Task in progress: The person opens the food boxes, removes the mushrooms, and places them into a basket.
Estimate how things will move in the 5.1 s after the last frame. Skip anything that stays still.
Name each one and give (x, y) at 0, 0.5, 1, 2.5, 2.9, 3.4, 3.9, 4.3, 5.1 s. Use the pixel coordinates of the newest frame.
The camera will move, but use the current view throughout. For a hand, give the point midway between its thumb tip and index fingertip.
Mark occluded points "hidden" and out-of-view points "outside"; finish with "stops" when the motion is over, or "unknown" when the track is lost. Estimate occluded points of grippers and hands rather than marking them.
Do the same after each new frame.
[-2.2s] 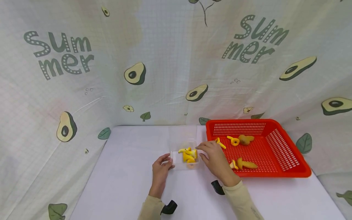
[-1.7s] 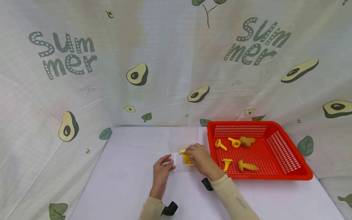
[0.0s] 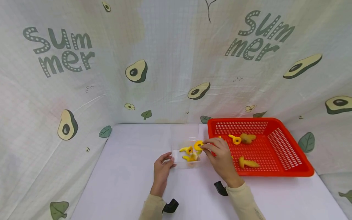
yellow trumpet-shaped mushroom: (199, 147) (216, 145) (229, 148) (235, 163) stops
yellow mushroom with white underside: (195, 156) (195, 156) (195, 156) (195, 156) (192, 154) (190, 150) (214, 148) (233, 150) (236, 168)
right hand: (203, 151) (223, 150) (237, 148) (194, 157) (191, 157) (193, 152) (222, 147) (239, 144) (197, 158)

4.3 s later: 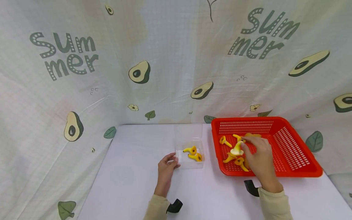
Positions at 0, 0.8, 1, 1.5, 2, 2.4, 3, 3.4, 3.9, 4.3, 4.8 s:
yellow mushroom with white underside: (237, 150) (241, 168) stops
yellow trumpet-shaped mushroom: (191, 150) (191, 150) (191, 150) (189, 151) (188, 151) (188, 151) (189, 151) (197, 148) (211, 148) (227, 148) (244, 149)
right hand: (244, 144) (201, 158) (199, 159) (195, 160) (195, 160) (195, 162) (193, 159) (201, 156) (216, 156) (234, 156) (250, 159)

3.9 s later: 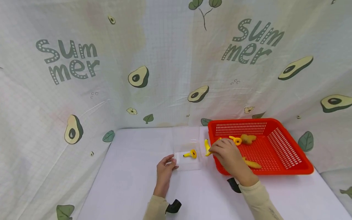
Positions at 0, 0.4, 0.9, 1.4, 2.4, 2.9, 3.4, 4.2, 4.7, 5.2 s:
yellow trumpet-shaped mushroom: (208, 148) (223, 147) (239, 148) (250, 151) (276, 154) stops
yellow trumpet-shaped mushroom: (191, 154) (191, 154) (191, 154) (191, 154) (191, 154) (193, 154) (191, 154) (191, 154) (197, 150) (219, 144)
right hand: (213, 155) (230, 155) (245, 158) (257, 159) (206, 155) (192, 155) (192, 156) (192, 159) (199, 155) (222, 152)

